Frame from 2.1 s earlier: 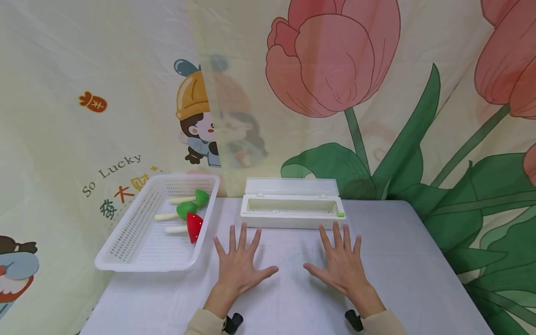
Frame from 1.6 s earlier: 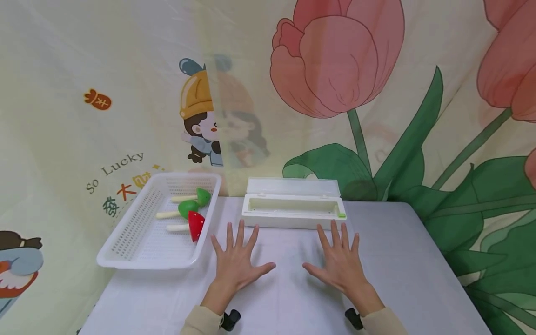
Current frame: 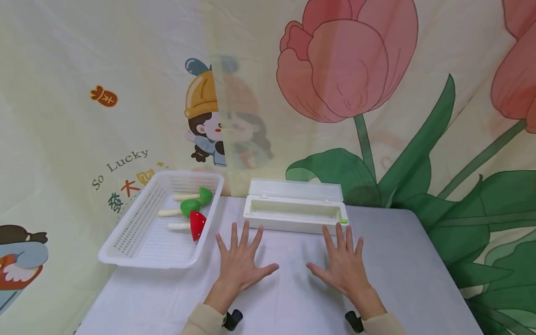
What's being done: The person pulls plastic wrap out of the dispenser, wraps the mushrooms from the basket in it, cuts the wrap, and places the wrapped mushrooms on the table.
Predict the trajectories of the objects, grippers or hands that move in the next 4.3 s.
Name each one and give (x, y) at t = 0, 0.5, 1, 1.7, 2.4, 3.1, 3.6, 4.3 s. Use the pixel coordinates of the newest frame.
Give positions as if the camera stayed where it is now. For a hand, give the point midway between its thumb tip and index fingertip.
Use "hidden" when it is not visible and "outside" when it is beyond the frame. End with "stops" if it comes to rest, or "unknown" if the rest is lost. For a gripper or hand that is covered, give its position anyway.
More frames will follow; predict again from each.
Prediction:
right hand: (315, 248) (317, 243) (325, 235) (328, 219) (330, 219) (325, 221) (325, 219) (328, 214)

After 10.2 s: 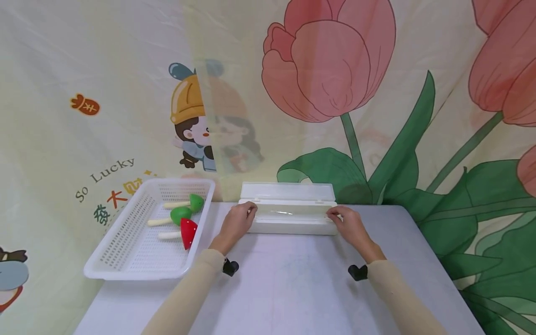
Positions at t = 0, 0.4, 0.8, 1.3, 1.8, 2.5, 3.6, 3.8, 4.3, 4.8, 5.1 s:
left hand: (255, 210) (265, 218) (262, 217) (261, 216) (266, 212) (279, 217) (268, 217) (263, 215) (275, 213) (277, 222) (275, 220)
right hand: (327, 216) (328, 216) (327, 215) (327, 215) (327, 216) (318, 220) (307, 219) (304, 219) (300, 219) (299, 226) (308, 221)

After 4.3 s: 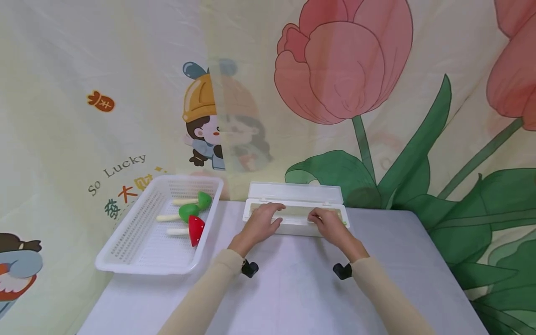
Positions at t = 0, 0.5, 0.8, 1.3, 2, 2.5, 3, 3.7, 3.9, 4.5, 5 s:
clear plastic wrap: (296, 217) (297, 218) (299, 217) (303, 218) (302, 216) (304, 214) (303, 215) (303, 213) (303, 214) (303, 214) (304, 207)
left hand: (282, 214) (284, 222) (283, 221) (278, 218) (275, 218) (272, 217) (267, 216) (269, 218) (269, 218) (268, 217) (268, 206)
right hand: (307, 220) (307, 228) (316, 223) (331, 224) (333, 216) (338, 216) (339, 215) (338, 214) (338, 214) (338, 214) (344, 202)

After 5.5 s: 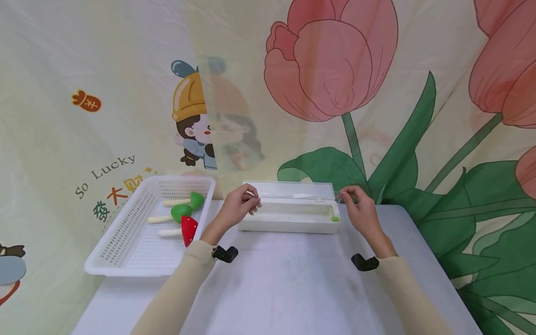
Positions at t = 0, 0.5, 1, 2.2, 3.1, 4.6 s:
left hand: (257, 200) (261, 212) (256, 207) (253, 203) (256, 207) (250, 204)

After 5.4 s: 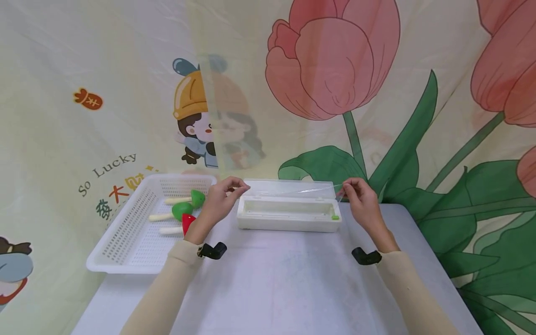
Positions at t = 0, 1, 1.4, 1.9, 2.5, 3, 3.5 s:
clear plastic wrap: (295, 195) (296, 196) (294, 232) (292, 258) (291, 266) stops
left hand: (245, 190) (234, 187) (232, 242) (241, 294) (239, 312) (253, 273) (264, 269)
right hand: (343, 185) (362, 184) (363, 237) (343, 288) (337, 301) (339, 273) (327, 264)

